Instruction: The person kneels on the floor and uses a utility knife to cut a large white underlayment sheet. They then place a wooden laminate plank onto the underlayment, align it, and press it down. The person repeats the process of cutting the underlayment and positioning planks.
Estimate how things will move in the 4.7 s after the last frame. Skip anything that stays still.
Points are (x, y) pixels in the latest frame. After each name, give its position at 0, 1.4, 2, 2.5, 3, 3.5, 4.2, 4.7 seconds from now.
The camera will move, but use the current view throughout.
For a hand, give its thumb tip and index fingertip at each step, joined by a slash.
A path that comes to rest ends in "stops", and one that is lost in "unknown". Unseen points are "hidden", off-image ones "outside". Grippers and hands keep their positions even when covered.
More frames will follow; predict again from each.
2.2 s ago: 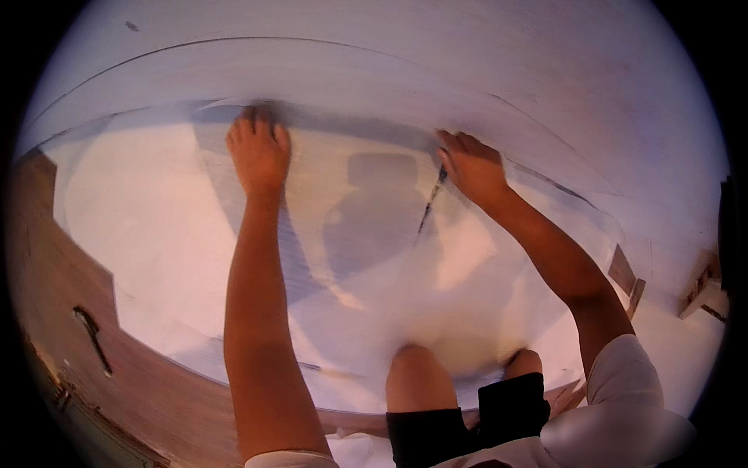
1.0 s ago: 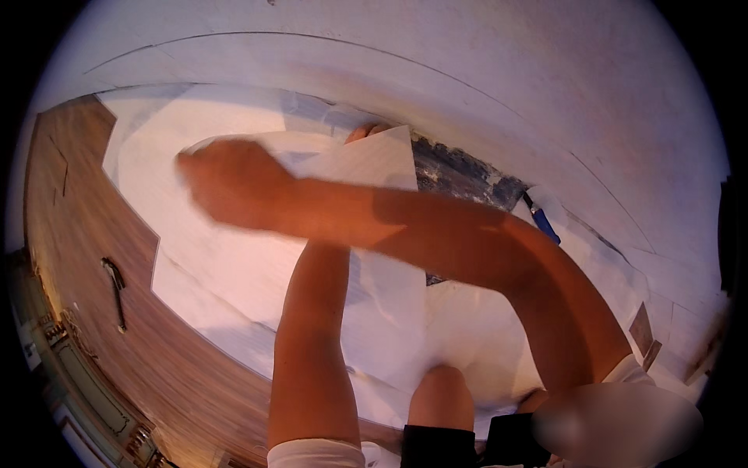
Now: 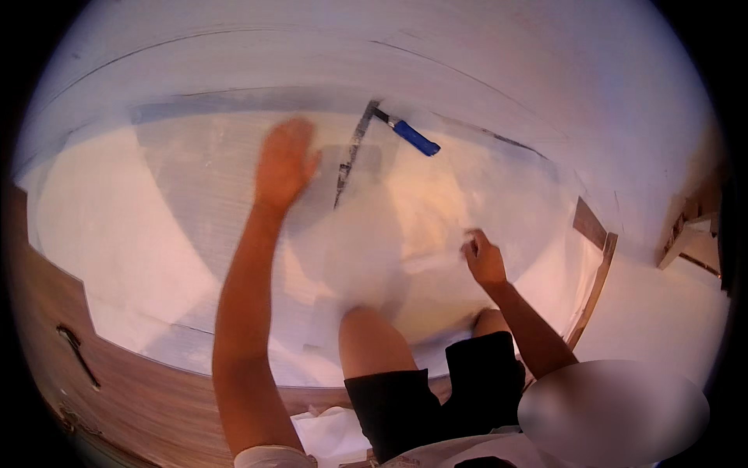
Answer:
blue utility knife: (409, 133) (409, 133) (409, 133) (409, 133) (409, 133) (477, 147) (444, 201) (446, 199)
narrow white underlayment strip: (432, 260) (388, 128) (383, 126) (446, 138) (361, 107) (391, 151) (427, 210) (435, 209)
left hand: (313, 150)/(308, 124) (369, 145)/(371, 118) (378, 135)/(379, 116) (377, 134)/(376, 115) (376, 136)/(373, 119) (377, 134)/(372, 119) (371, 129)/(369, 108) (374, 139)/(376, 116)
right hand: (466, 242)/(465, 241) (414, 125)/(414, 117) (413, 128)/(416, 119) (468, 146)/(471, 138) (386, 103)/(383, 112) (486, 144)/(485, 151) (438, 219)/(448, 218) (435, 215)/(447, 212)

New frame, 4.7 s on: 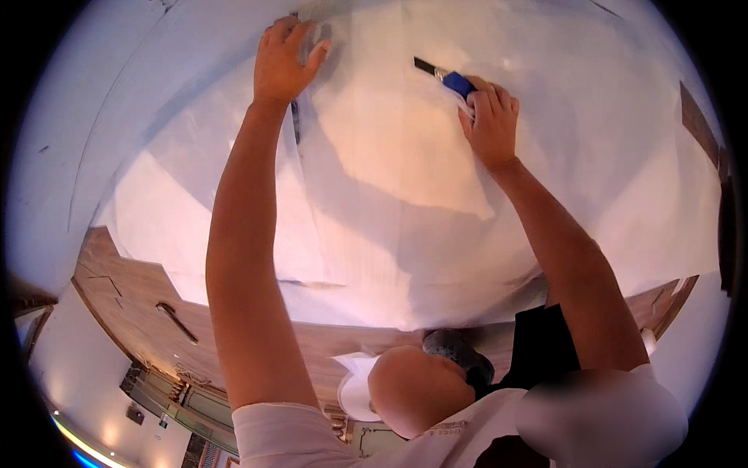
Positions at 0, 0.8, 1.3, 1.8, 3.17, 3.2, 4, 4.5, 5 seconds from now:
blue utility knife: (456, 83) (396, 100) (362, 68) (378, 139) (381, 237) (376, 231) (671, 182) (648, 268) (612, 251)
narrow white underlayment strip: (458, 101) (411, 63) (344, 101) hidden (369, 250) (365, 245) hidden hidden hidden
wide white underlayment strip: hidden (365, 146) (365, 146) (366, 175) (350, 196) (349, 192) (537, 89) (649, 226) (581, 200)
left hand: (329, 49)/(318, 27) (345, 91)/(345, 58) (343, 88)/(348, 57) (342, 77)/(350, 52) (341, 85)/(345, 55) (341, 82)/(345, 53) (336, 90)/(342, 63) (333, 73)/(316, 47) (385, 157)/(334, 162)
right hand: (465, 109)/(474, 101) (394, 93)/(393, 112) (355, 76)/(367, 83) (364, 142)/(377, 145) (374, 246)/(392, 238) (369, 242)/(386, 234) (667, 188)/(659, 178) (641, 264)/(641, 258) (592, 262)/(596, 251)

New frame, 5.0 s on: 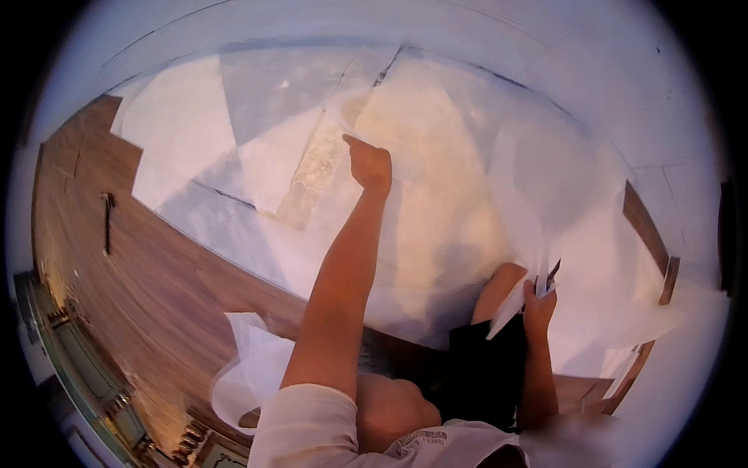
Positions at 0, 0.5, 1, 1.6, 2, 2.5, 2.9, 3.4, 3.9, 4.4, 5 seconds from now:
blue utility knife: (548, 282) (532, 291) (522, 288) (516, 289) (544, 306) (374, 313) (360, 290) (413, 294) (458, 296) (474, 276) (478, 287)
wide white underlayment strip: (520, 222) (504, 242) (482, 239) (474, 246) (497, 252) (362, 294) (367, 320) (361, 305) (335, 339) (282, 356) (283, 344)
curled bundle of white underlayment offcuts: (249, 374) (249, 374) (249, 374) (249, 374) (249, 374) (249, 374) (249, 374) (249, 374) (249, 374) (284, 399) (284, 405)
left hand: (384, 145)/(349, 135) (341, 176)/(336, 157) (358, 187)/(343, 166) (375, 226)/(360, 197) (392, 288)/(395, 280) (345, 304)/(350, 291) (364, 326)/(349, 309) (357, 316)/(356, 296) (277, 338)/(266, 330) (286, 408)/(278, 408) (305, 377)/(294, 374)
right hand: (529, 283)/(533, 277) (510, 296)/(517, 288) (498, 293)/(504, 292) (497, 297)/(509, 281) (519, 309)/(526, 297) (358, 313)/(359, 298) (375, 296)/(364, 284) (390, 279)/(371, 276) (453, 304)/(456, 303) (469, 279)/(468, 272) (476, 289)/(476, 285)

